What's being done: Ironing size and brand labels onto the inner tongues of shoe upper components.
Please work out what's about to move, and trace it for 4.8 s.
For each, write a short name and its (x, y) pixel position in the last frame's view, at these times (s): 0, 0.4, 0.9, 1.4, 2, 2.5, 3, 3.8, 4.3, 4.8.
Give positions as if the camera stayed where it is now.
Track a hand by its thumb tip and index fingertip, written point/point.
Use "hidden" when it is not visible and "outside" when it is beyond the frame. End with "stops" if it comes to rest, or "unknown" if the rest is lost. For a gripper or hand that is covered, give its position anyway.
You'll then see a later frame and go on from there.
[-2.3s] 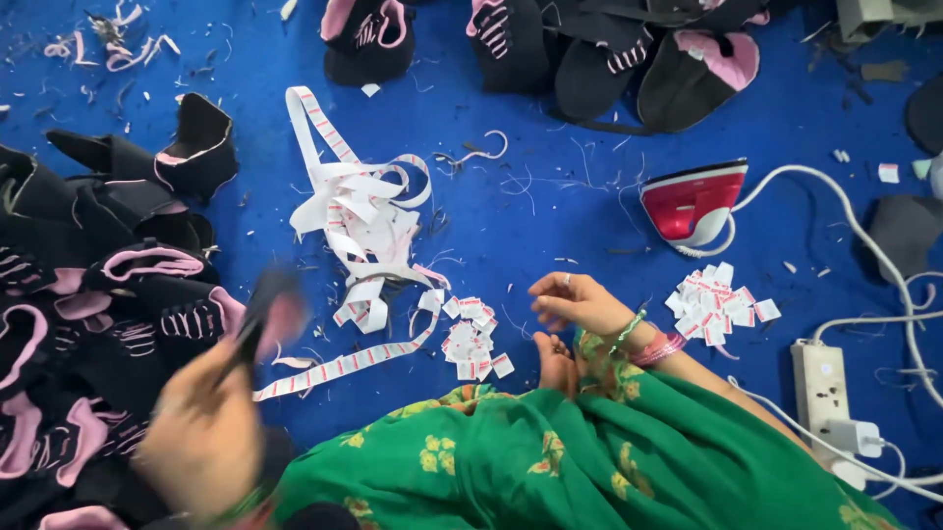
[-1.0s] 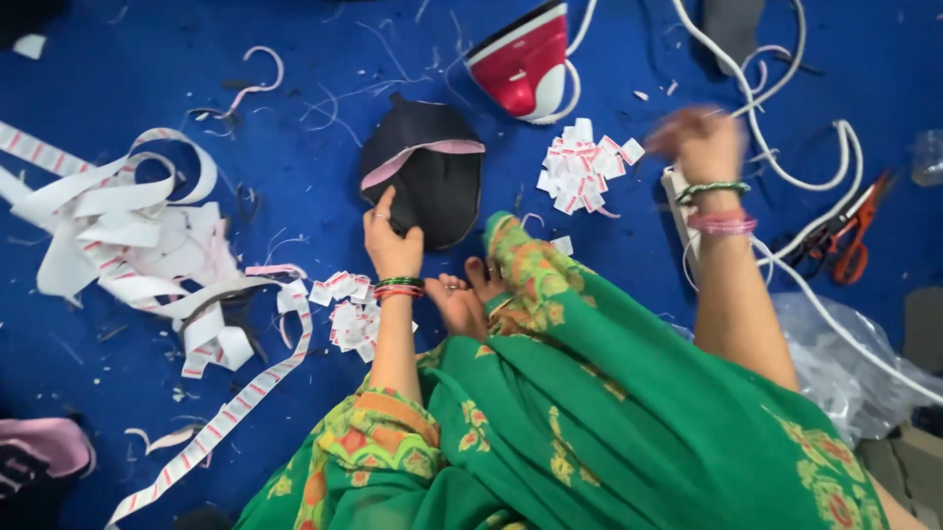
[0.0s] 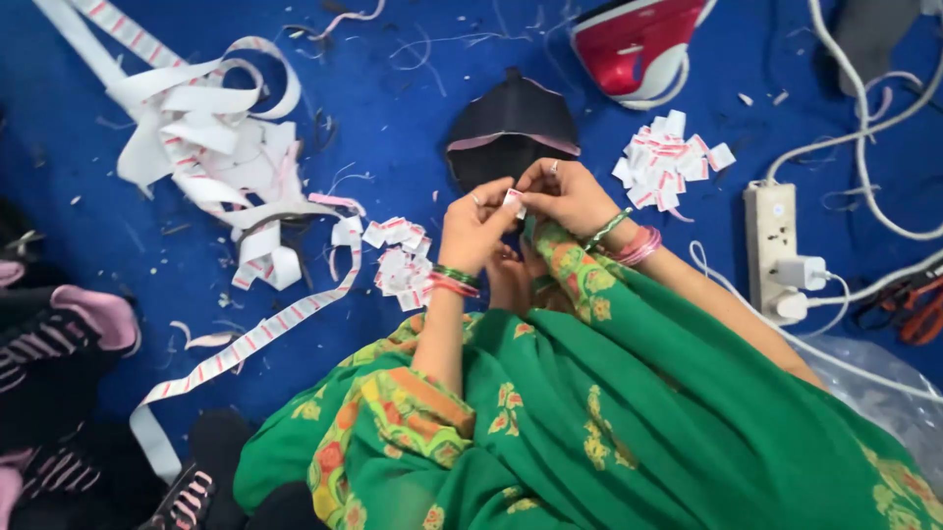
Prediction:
red and white electric iron: (637, 47) (637, 47) (637, 47) (637, 47) (637, 47) (637, 47) (637, 47) (622, 164) (585, 106) (566, 107)
black shoe upper with pink lining: (511, 140) (511, 140) (502, 115) (520, 111) (517, 114) (519, 108) (510, 105) (507, 95) (508, 95) (499, 95)
small white printed label: (513, 202) (513, 168) (512, 125) (512, 81) (521, 90) (513, 81) (509, 83) (507, 71) (505, 74) (499, 74)
left hand: (502, 198)/(504, 179) (377, 221)/(369, 211) (378, 219)/(374, 217) (505, 69)/(509, 60) (513, 84)/(509, 84) (502, 130)/(511, 88) (506, 135)/(501, 84) (495, 134)/(497, 75) stops
right hand: (529, 196)/(526, 190) (623, 165)/(628, 146) (517, 159)/(512, 96) (536, 155)/(517, 117) (538, 166)/(530, 97) (540, 157)/(523, 90) (544, 146)/(535, 91) (595, 153)/(623, 101) (541, 112)/(552, 65) (524, 84)/(542, 49)

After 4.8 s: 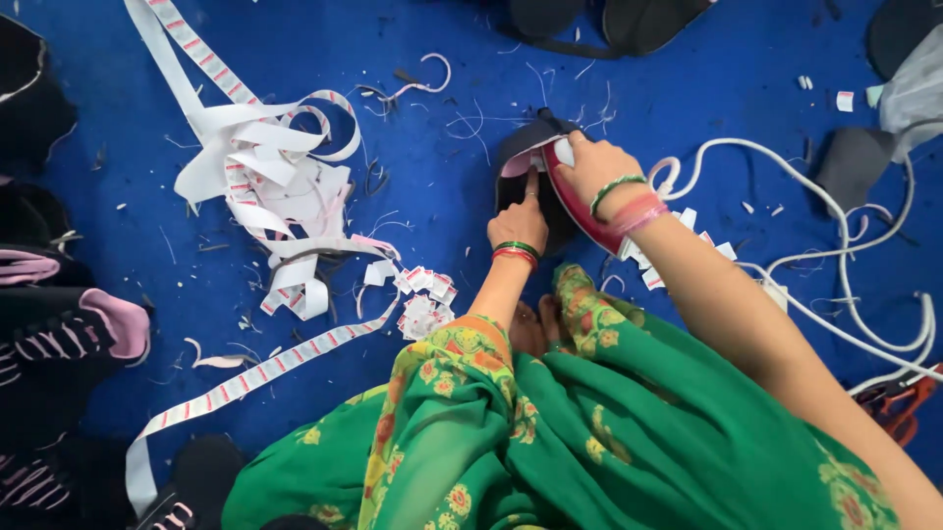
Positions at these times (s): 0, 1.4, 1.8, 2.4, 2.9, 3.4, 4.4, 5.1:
red and white electric iron: (592, 191) (590, 199) (611, 227) (583, 211) (595, 213) (585, 206) (660, 102) (660, 142)
black shoe upper with pink lining: (536, 177) (545, 185) (551, 189) (540, 195) (549, 195) (547, 189) hidden hidden
left hand: (530, 211)/(532, 163) (541, 222)/(516, 171) (541, 224)/(516, 172) (536, 225)/(511, 175) (539, 226)/(512, 176) (535, 222)/(510, 172) (358, 197)/(348, 124) (87, 452)/(85, 437)
right hand: (560, 169)/(576, 146) (562, 182)/(573, 153) (582, 215)/(591, 180) (560, 195)/(575, 169) (569, 198)/(584, 169) (561, 202)/(573, 174) (664, 138)/(683, 114) (657, 187)/(684, 167)

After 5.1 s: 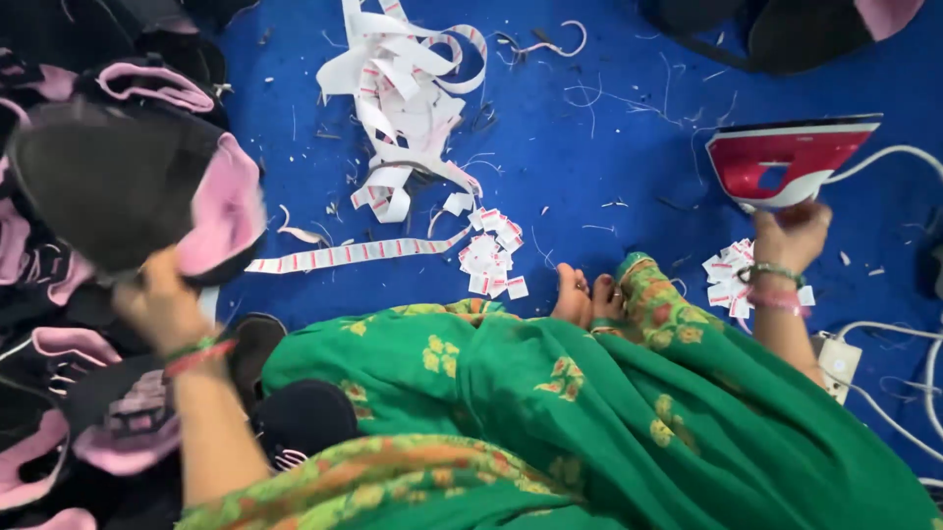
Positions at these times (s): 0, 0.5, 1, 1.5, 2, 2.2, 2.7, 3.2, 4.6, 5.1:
red and white electric iron: (785, 162) (793, 156) (793, 156) (793, 156) (793, 156) (793, 156) (793, 156) (793, 156) (737, 216) (690, 195)
black shoe upper with pink lining: (136, 191) (623, 118) (613, 150) (619, 154) (647, 169) (649, 166) (645, 166) (642, 163) (626, 181) (633, 179)
small white printed label: hidden hidden hidden hidden (636, 180) (639, 150) (644, 157) (641, 148) (625, 165) hidden
left hand: (186, 257)/(187, 244) (587, 171)/(590, 162) (586, 212)/(570, 207) (502, 212)/(497, 209) (619, 169)/(625, 166) (634, 144)/(639, 143) (635, 147)/(643, 147) (618, 189)/(634, 155) (609, 212)/(616, 165) (617, 217)/(620, 167)
right hand: (762, 209)/(800, 196) (659, 205)/(686, 156) (662, 188)/(677, 171) (637, 216)/(646, 193) (629, 226)/(650, 167) (627, 226)/(649, 168) (623, 224)/(654, 159) (621, 222)/(643, 161) (735, 193)/(770, 180) (650, 183)/(675, 157)

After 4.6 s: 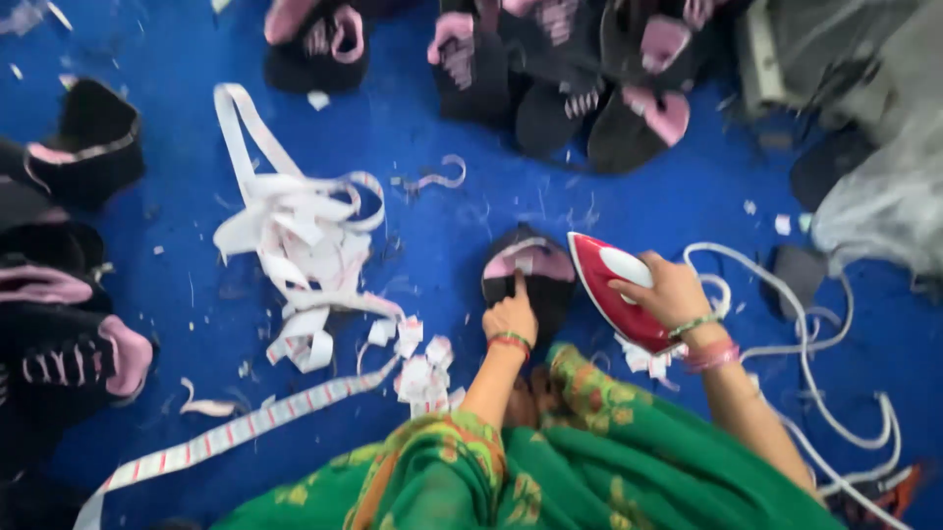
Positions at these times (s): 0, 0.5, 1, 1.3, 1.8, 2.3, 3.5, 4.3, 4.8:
red and white electric iron: (625, 291) (585, 279) (587, 278) (591, 269) (586, 285) (583, 288) (571, 284) (581, 284) (625, 327)
black shoe upper with pink lining: (528, 280) (533, 277) (538, 274) (543, 265) (540, 276) (538, 283) (534, 276) (531, 277) (490, 225)
left hand: (522, 308)/(516, 266) (530, 311)/(519, 267) (532, 310)/(524, 269) (517, 299)/(516, 278) (524, 305)/(515, 263) (519, 308)/(510, 271) (516, 306)/(507, 265) (519, 304)/(518, 265) (480, 201)/(470, 195)
right hand: (615, 275)/(638, 258) (547, 278)/(560, 253) (549, 276)/(563, 250) (551, 275)/(564, 251) (554, 275)/(568, 255) (541, 278)/(554, 258) (543, 279)/(558, 262) (550, 276)/(565, 256) (596, 298)/(616, 278)

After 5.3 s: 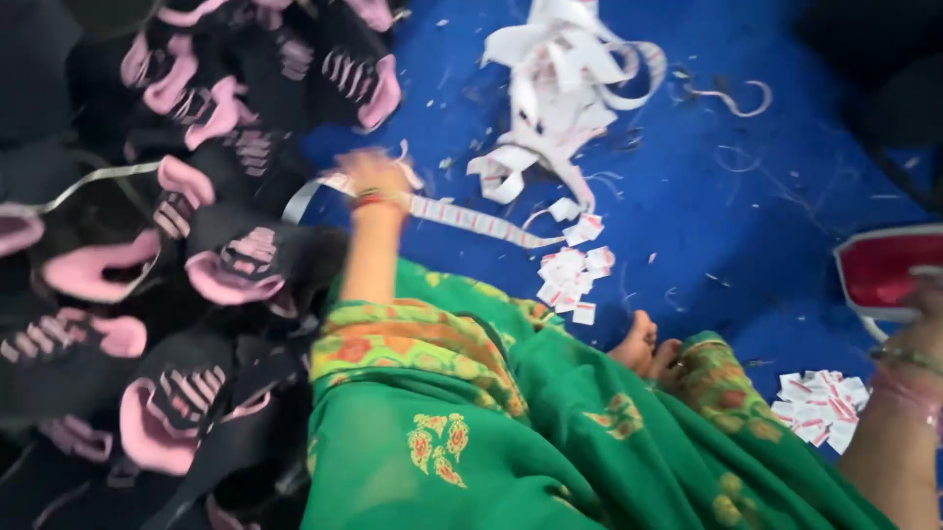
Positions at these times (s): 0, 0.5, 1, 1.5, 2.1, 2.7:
red and white electric iron: (891, 277) (901, 284) outside stops
black shoe upper with pink lining: hidden (398, 123) (768, 236) (739, 258) (744, 256) (776, 242)
left hand: (417, 193)/(412, 161) (378, 116)/(376, 113) (722, 273)/(718, 246) (687, 265)/(693, 230) (689, 270)/(710, 240) (725, 279)/(757, 211)
right hand: (916, 293)/(920, 276) (858, 314)/(912, 298) (757, 296)/(821, 289) (783, 293)/(808, 294) (710, 326)/(766, 301) (758, 328)/(833, 292)

